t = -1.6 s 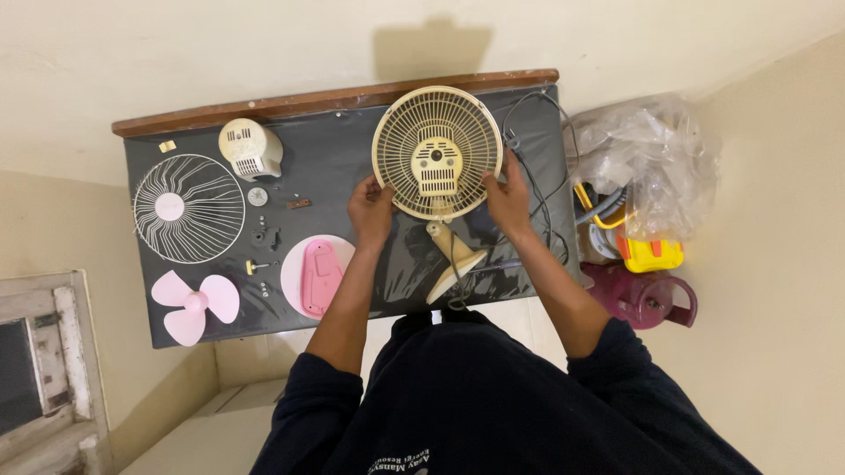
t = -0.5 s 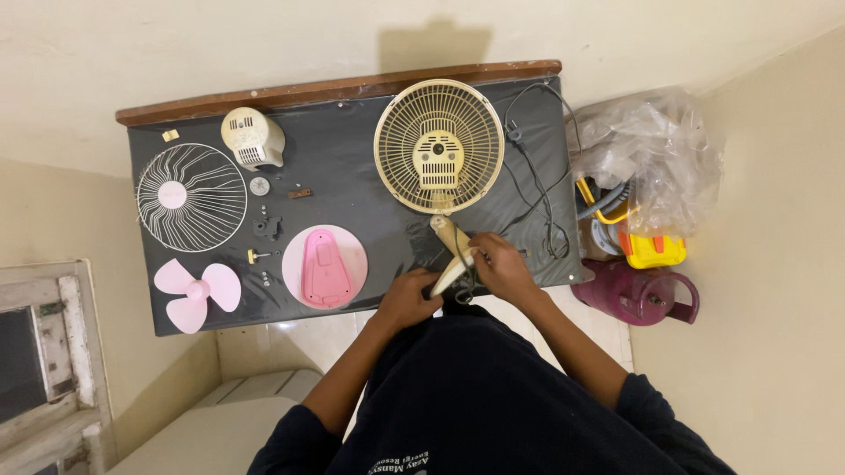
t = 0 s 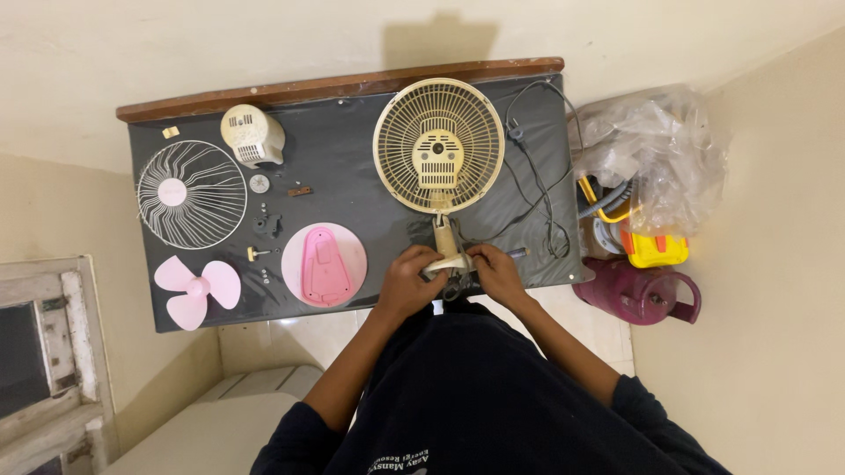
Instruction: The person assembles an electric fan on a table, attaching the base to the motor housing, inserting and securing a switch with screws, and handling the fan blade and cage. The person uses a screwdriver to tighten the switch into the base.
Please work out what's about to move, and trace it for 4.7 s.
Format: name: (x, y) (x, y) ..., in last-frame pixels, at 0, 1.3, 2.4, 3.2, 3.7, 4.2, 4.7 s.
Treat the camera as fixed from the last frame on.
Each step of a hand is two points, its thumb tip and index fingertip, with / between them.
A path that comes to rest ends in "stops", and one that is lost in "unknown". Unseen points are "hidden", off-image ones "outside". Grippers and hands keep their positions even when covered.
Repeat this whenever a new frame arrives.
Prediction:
left hand: (445, 271)/(442, 255) (401, 192)/(402, 185) (409, 262)/(399, 243) (367, 298)/(354, 278) (279, 320)/(251, 297) (220, 336)/(197, 311) (234, 346)/(215, 321)
right hand: (476, 256)/(470, 251) (511, 262)/(506, 255) (487, 232)/(497, 211) (465, 246)/(474, 223) (412, 259)/(420, 234) (312, 294)/(322, 266) (293, 319)/(295, 293)

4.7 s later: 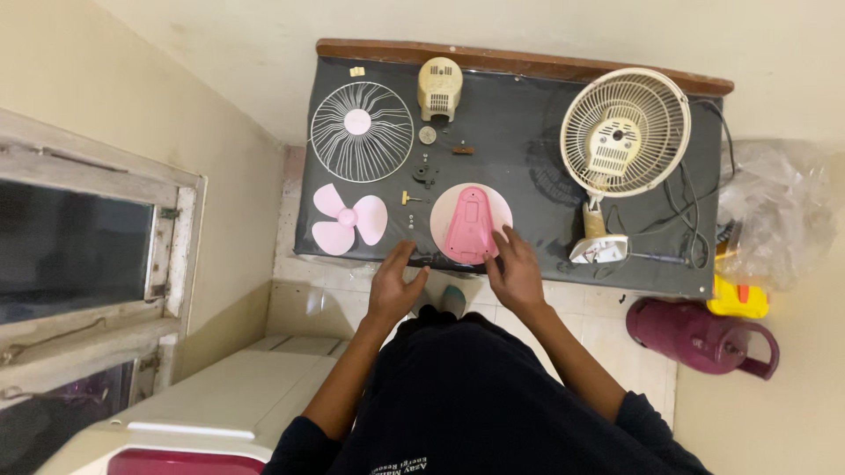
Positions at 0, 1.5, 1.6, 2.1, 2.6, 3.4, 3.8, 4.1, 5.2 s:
left hand: (426, 268)/(412, 241) (392, 287)/(388, 257) (392, 287)/(389, 256) (395, 280)/(388, 248) (406, 275)/(397, 244) (449, 270)/(435, 235) (471, 262)/(463, 223) (495, 256)/(488, 214) (608, 230)/(588, 195)
right hand: (486, 257)/(495, 234) (414, 277)/(417, 251) (414, 276)/(417, 250) (425, 268)/(430, 240) (440, 261)/(446, 233) (484, 260)/(494, 231) (525, 252)/(545, 224) (576, 246)/(603, 221) (703, 237)/(721, 214)

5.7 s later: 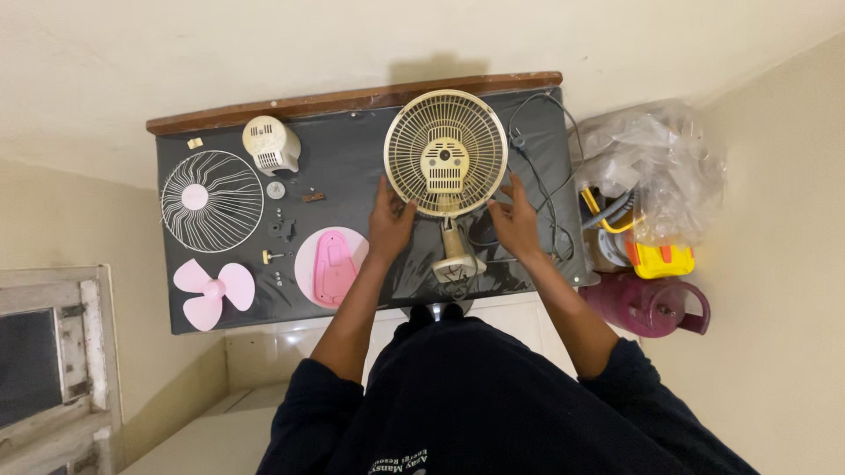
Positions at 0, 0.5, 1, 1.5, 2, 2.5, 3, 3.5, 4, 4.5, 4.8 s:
left hand: (413, 201)/(382, 173) (406, 195)/(380, 168) (427, 199)/(399, 174) (453, 195)/(433, 170) (484, 189)/(486, 176) (483, 192)/(479, 191) (464, 195)/(473, 178) (437, 190)/(444, 182) (417, 190)/(420, 180) (416, 190)/(416, 185) (416, 193)/(408, 187)
right hand: (490, 202)/(512, 174) (485, 195)/(493, 169) (494, 184)/(505, 156) (505, 183)/(502, 156) (511, 184)/(499, 168) (501, 178)/(493, 173) (499, 167)/(483, 167) (494, 167)/(489, 160) (467, 174)/(467, 157) (453, 177)/(452, 165) (461, 182)/(459, 166)

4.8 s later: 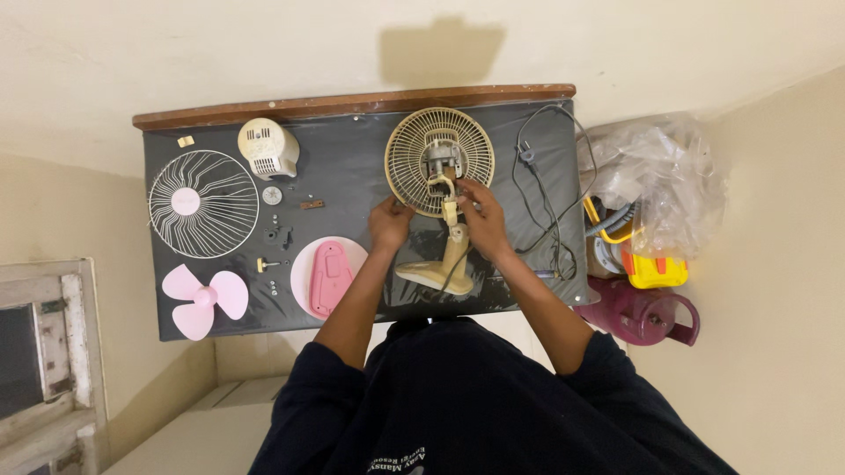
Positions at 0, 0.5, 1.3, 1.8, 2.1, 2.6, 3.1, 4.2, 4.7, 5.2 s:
left hand: (414, 206)/(406, 199) (433, 289)/(436, 258) (424, 288)/(433, 268) (435, 291)/(433, 274) (434, 289)/(433, 276) (427, 285)/(427, 272) (428, 278)/(428, 265) (431, 282)/(430, 262) (427, 283)/(429, 264) (423, 276)/(425, 259)
right hand: (461, 200)/(460, 182) (472, 236)/(469, 227) (467, 243)/(463, 234) (465, 245)/(464, 233) (458, 246)/(457, 235) (451, 244)/(450, 232) (456, 231)/(454, 223) (475, 239)/(467, 232) (469, 247)/(462, 238) (477, 261)/(470, 255)

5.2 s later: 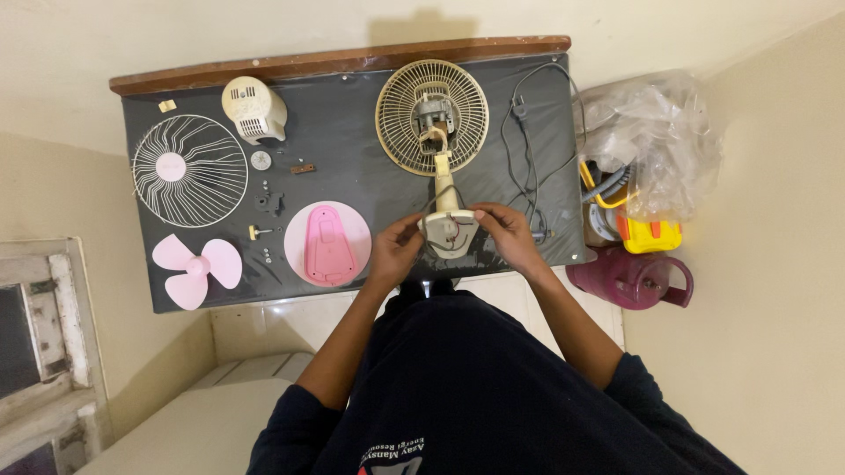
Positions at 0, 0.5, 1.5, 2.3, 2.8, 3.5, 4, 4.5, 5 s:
left hand: (422, 234)/(423, 217) (416, 217)/(417, 201) (417, 199)/(421, 188) (417, 199)/(422, 188) (416, 200)/(420, 189) (414, 199)/(418, 188) (417, 197)/(423, 186) (420, 194)/(423, 181) (418, 191)/(422, 179)
right hand: (477, 214)/(469, 210) (475, 194)/(466, 197) (479, 194)/(484, 181) (459, 204)/(462, 195) (459, 196)/(460, 189) (454, 194)/(454, 187) (458, 204)/(460, 195) (458, 193)/(458, 190) (456, 200)/(451, 189)

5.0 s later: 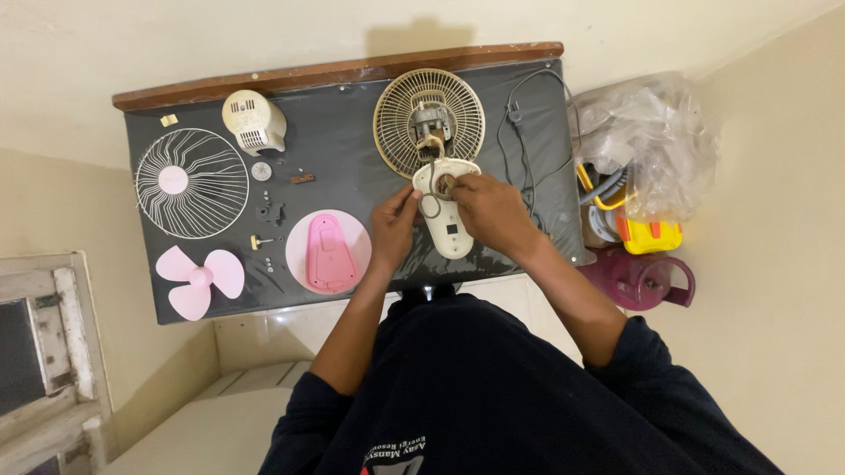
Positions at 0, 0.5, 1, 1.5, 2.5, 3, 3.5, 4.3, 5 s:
right hand: (455, 202)/(451, 192) (451, 202)/(454, 196) (446, 192)/(442, 186) (439, 197)/(444, 191) (444, 196)/(457, 198) (448, 192)/(445, 178) (434, 196)/(443, 175) (451, 197)/(450, 182) (456, 193)/(448, 189)

